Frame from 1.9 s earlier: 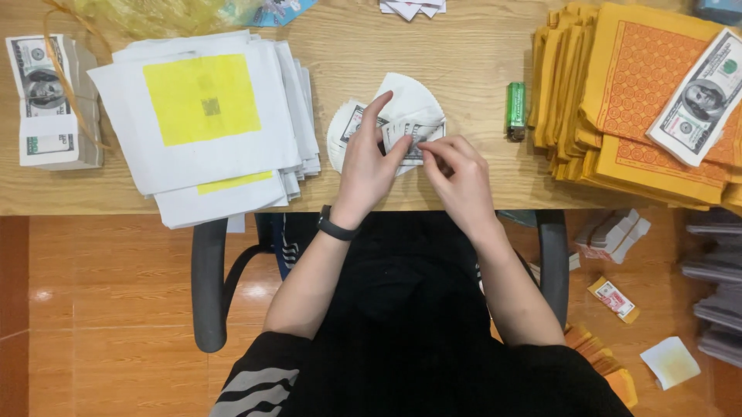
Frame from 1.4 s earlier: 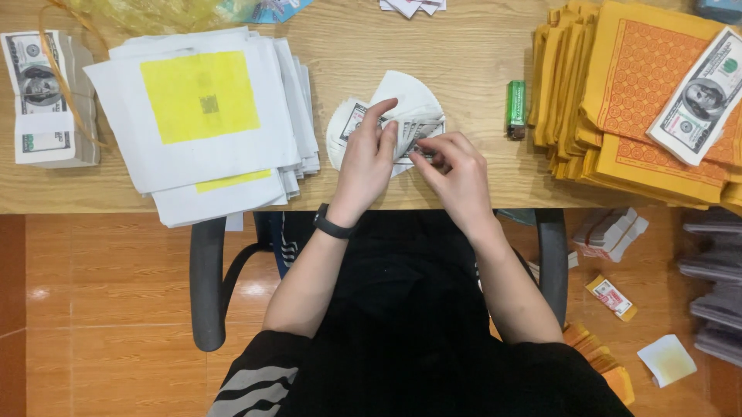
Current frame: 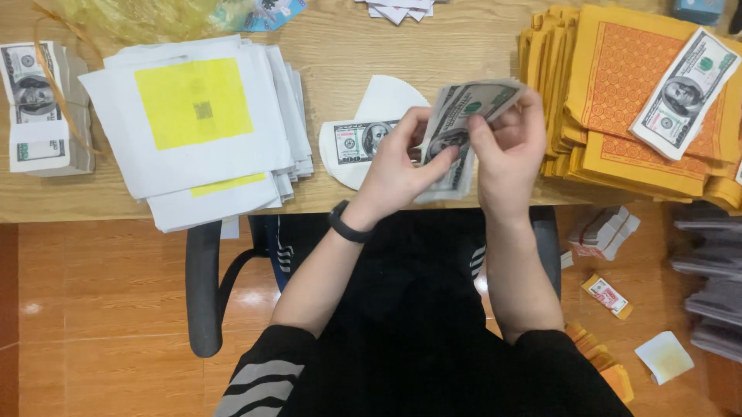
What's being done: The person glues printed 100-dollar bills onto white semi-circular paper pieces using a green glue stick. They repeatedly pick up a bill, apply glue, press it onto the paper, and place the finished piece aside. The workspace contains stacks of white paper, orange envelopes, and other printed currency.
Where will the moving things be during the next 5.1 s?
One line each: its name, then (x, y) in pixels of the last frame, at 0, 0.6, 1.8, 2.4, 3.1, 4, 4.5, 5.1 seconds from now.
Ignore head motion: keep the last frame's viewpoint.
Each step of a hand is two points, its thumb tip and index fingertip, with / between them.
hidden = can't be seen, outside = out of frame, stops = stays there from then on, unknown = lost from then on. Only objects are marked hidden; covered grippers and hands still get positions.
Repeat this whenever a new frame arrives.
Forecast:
fanned stack of 100-dollar bills: (371, 139) (371, 139) (371, 139) (371, 139) (371, 139) (385, 126) (391, 125) (396, 130)
small bunch of 100-dollar bills: (461, 133) (440, 163) (425, 183) outside outside stops
left hand: (454, 153)/(447, 119) (456, 190)/(475, 175) (435, 200)/(459, 164) (450, 141)/(455, 110) (442, 138)/(454, 110) (395, 154)/(395, 132) (390, 138)/(389, 134) (402, 151)/(403, 135)
right hand: (469, 120)/(496, 92) (473, 110)/(480, 68) (447, 157)/(429, 153) outside outside (443, 152)/(429, 127) (415, 151)/(414, 131) (446, 129)/(460, 107)

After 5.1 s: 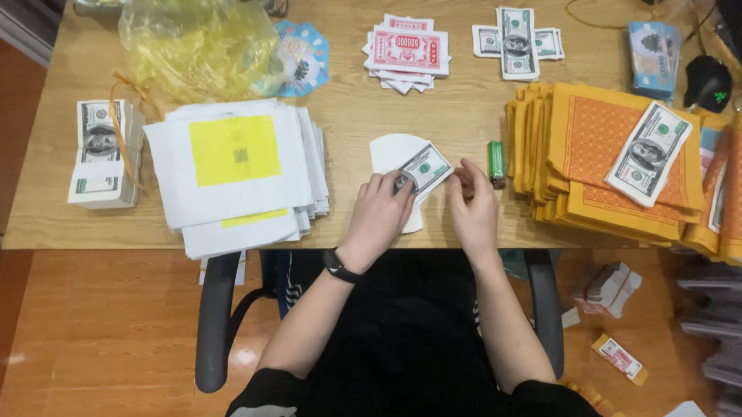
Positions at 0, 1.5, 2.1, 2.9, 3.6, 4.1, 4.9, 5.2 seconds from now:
fanned stack of 100-dollar bills: (406, 180) (446, 193) (456, 203) (459, 200) (475, 195) (529, 179) (500, 137) (488, 139)
left hand: (412, 197)/(413, 184) (411, 181)/(411, 179) (418, 189)/(413, 189) (418, 182)/(411, 182) (414, 178)/(416, 171) (430, 284)/(450, 270) (415, 271)/(426, 259) (423, 262)/(429, 249)
right hand: (450, 179)/(462, 161) (438, 196)/(441, 180) (449, 204)/(451, 192) (455, 200)/(458, 184) (482, 185)/(475, 182) (539, 182)/(527, 172) (507, 133)/(507, 123) (495, 140)/(492, 128)

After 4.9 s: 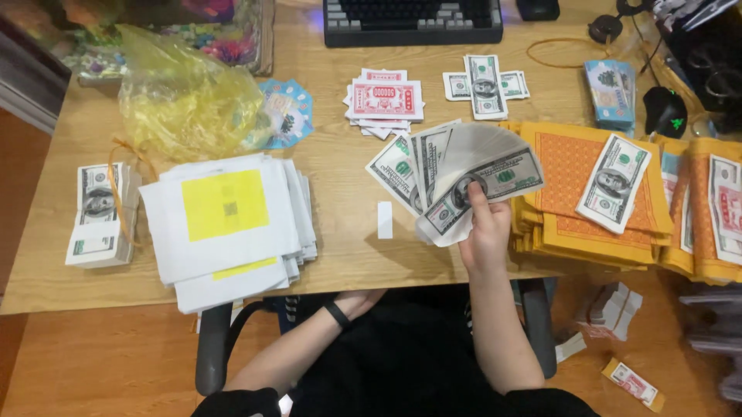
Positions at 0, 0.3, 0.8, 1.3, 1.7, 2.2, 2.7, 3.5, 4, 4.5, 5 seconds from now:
fanned stack of 100-dollar bills: (470, 183) (461, 184) (459, 200) (458, 200) (455, 199) (454, 200) (453, 211) (451, 209) (448, 211) (437, 217) (435, 217)
small bunch of 100-dollar bills: hidden hidden hidden hidden hidden hidden hidden hidden (382, 185) (340, 186) (386, 208)
left hand: (407, 312)/(418, 298) (413, 303)/(420, 288) (380, 206)/(366, 189) (404, 202)/(399, 185) (397, 186)/(393, 174) (401, 185)/(373, 151) (411, 190)/(410, 182) (415, 194)/(417, 187) (401, 191)/(362, 152) (339, 177)/(283, 140) (377, 203)/(368, 166)
right hand: (474, 180)/(474, 170) (466, 186)/(464, 173) (462, 194)/(460, 191) (464, 193)/(458, 192) (461, 190)/(454, 188) (459, 194)/(451, 190) (453, 208)/(451, 192) (447, 204)/(444, 193) (443, 209)/(442, 196) (433, 216)/(444, 197) (401, 210)/(405, 191)

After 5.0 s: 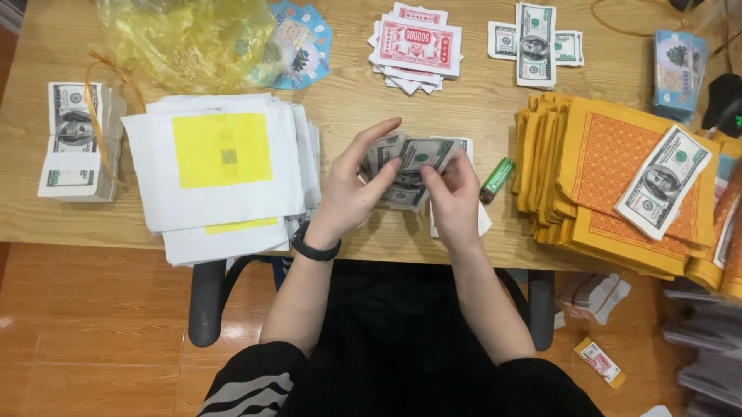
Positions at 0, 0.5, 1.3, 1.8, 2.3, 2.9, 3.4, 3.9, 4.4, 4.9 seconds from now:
fanned stack of 100-dollar bills: (461, 191) (461, 191) (461, 191) (461, 191) (461, 191) (461, 191) (448, 174) (437, 173) (438, 167) (476, 185)
small bunch of 100-dollar bills: (408, 168) (409, 170) (360, 166) (369, 164) (549, 21) (542, 30) (539, 39) stops
left hand: (399, 161)/(395, 116) (403, 176)/(417, 138) (373, 176)/(361, 102) (361, 161)/(363, 109) (382, 148)/(383, 114) (389, 136)/(396, 112) (465, 209)/(472, 197) (462, 232)/(464, 207) (454, 240)/(461, 211) (446, 189)/(433, 164)
right hand: (422, 171)/(430, 149) (425, 170)/(415, 151) (403, 184)/(408, 152) (422, 170)/(412, 151) (610, 0)/outside (574, 5)/(574, 5) unknown

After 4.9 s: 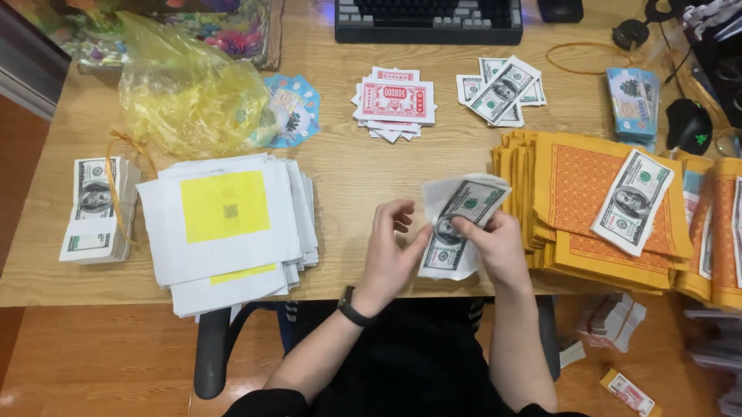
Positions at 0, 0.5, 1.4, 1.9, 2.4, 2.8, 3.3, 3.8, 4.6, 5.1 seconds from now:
fanned stack of 100-dollar bills: (460, 225) (440, 224) (452, 209) (448, 212) (443, 215) (444, 218) (440, 220) (442, 225) (445, 225) (439, 224)
left hand: (430, 231)/(416, 209) (419, 212)/(418, 221) (421, 191)/(431, 186) (404, 187)/(395, 160) (408, 185)/(403, 179) (413, 189)/(417, 178) (405, 188)/(400, 176) (409, 194)/(416, 192) (416, 201)/(419, 184) (414, 201)/(398, 177)
right hand: (444, 220)/(447, 212) (432, 219)/(433, 206) (459, 200)/(451, 191) (456, 202)/(450, 192) (451, 204)/(446, 192) (452, 205)/(445, 192) (447, 210)/(442, 195) (446, 215)/(441, 197) (444, 216)/(439, 199) (437, 213)/(436, 199)

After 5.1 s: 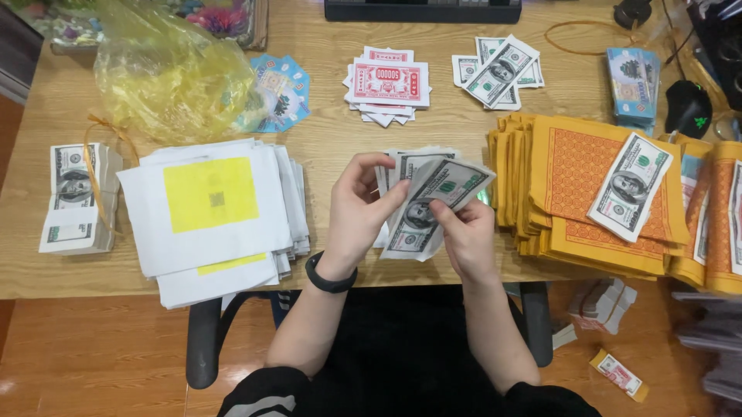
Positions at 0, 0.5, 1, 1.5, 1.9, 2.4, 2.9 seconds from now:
small bunch of 100-dollar bills: (403, 171) (359, 170) (380, 190) (379, 184) (381, 203) (380, 205) (539, 17)
small white paper strip: (381, 235) (381, 235) (381, 235) (381, 235) (411, 265) (413, 257) (413, 257)
left hand: (407, 185)/(390, 160) (353, 176)/(335, 144) (370, 190)/(376, 174) (367, 194)/(367, 171) (379, 207)/(379, 165) (380, 217)/(396, 173) (365, 183)/(353, 143)
right hand: (431, 197)/(431, 183) (434, 196)/(455, 169) (392, 188)/(391, 174) (385, 186)/(380, 175) (383, 193)/(385, 184) (401, 193)/(382, 169) (557, 32)/(564, 39)

